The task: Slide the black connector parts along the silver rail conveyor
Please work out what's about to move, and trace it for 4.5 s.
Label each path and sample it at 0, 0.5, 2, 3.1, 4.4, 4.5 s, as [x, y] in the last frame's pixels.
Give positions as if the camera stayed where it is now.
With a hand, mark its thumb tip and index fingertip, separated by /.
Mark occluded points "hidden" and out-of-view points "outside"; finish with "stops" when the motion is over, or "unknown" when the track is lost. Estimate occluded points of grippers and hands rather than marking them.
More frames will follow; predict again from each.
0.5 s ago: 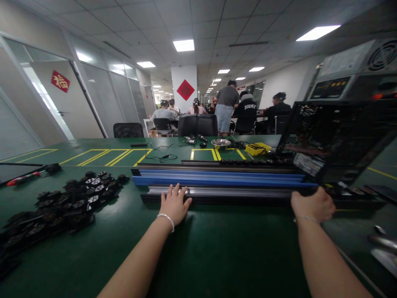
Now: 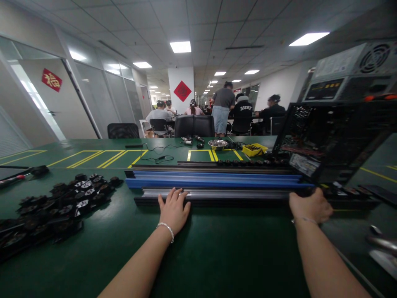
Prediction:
black connector part: hidden hidden [293, 192] [285, 191] [278, 190] [277, 190]

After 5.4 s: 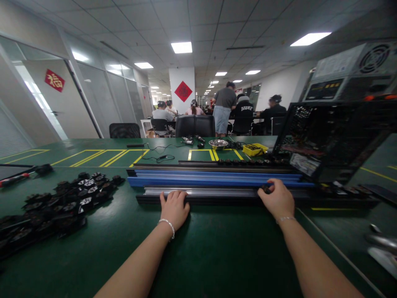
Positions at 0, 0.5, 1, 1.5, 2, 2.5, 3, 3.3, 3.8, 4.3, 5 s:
black connector part: [267, 189] [262, 190] [256, 191] [250, 191] [243, 191] [239, 191] [232, 191] [228, 190] [223, 191] [218, 191] [213, 191]
right hand: [262, 189]/[267, 183] [257, 190]/[261, 184] [262, 185]/[262, 185] [259, 187]/[254, 192] [252, 188]/[247, 194] [248, 188]/[243, 194] [240, 190]/[236, 195] [237, 191]/[233, 195] [232, 195]/[227, 193] [227, 199]/[221, 192] [223, 202]/[217, 192]

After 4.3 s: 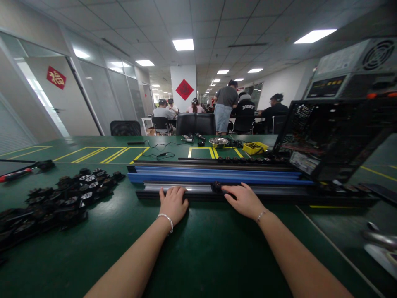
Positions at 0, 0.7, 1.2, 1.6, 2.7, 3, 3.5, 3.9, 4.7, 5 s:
black connector part: [216, 187] [212, 187] [210, 187] [206, 187] [197, 187] [197, 186] [195, 186] [194, 186] [186, 185] [185, 185]
left hand: [185, 199]/[187, 192] [186, 199]/[187, 191] [187, 199]/[188, 190] [192, 204]/[196, 190] [194, 208]/[200, 189] [194, 207]/[201, 188] [197, 208]/[202, 189] [193, 205]/[199, 189] [193, 203]/[193, 186] [192, 201]/[191, 186]
right hand: [226, 195]/[220, 189] [222, 198]/[216, 189] [222, 200]/[215, 189] [217, 203]/[211, 188] [209, 208]/[203, 190] [209, 208]/[202, 191] [213, 201]/[209, 185] [214, 202]/[209, 187] unknown

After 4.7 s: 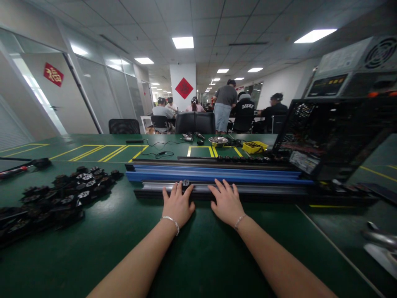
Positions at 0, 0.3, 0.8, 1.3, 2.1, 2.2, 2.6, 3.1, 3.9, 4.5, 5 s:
black connector part: [185, 184] [184, 184] [181, 183] [180, 184] [176, 184] [175, 184] [172, 184] [165, 183] [158, 184] [152, 183] [148, 183]
left hand: [192, 202]/[192, 185] [191, 200]/[190, 185] [188, 199]/[187, 185] [191, 198]/[187, 184] [186, 193]/[182, 183] [185, 192]/[181, 183] [179, 189]/[179, 184] [170, 187]/[172, 183] [163, 185]/[166, 183] [157, 183]/[159, 182] [155, 185]/[155, 182]

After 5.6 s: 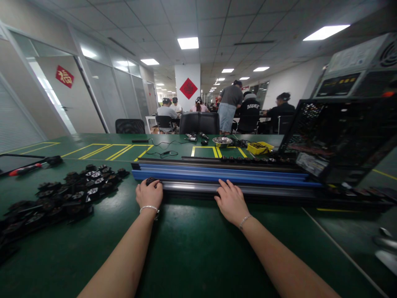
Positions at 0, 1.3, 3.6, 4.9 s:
black connector part: [151, 182] [125, 183] hidden hidden
left hand: [158, 183]/[159, 181] [134, 182]/[130, 181] [181, 188]/[182, 187] [181, 188]/[181, 188]
right hand: [217, 197]/[216, 193] [217, 198]/[216, 193] [310, 192]/[332, 192] unknown

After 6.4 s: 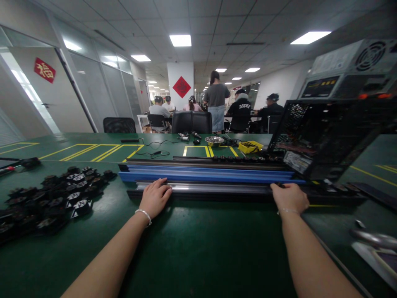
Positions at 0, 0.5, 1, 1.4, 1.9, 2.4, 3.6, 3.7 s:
black connector part: [281, 186] [277, 187] [275, 186] [271, 187] [267, 187] [264, 185] [257, 185] [256, 185]
right hand: [273, 184]/[281, 186] [269, 184]/[277, 187] [266, 185]/[274, 188] [264, 185]/[271, 189] [259, 185]/[267, 189] [258, 185]/[264, 185] [249, 184]/[255, 186] [249, 184]/[255, 187]

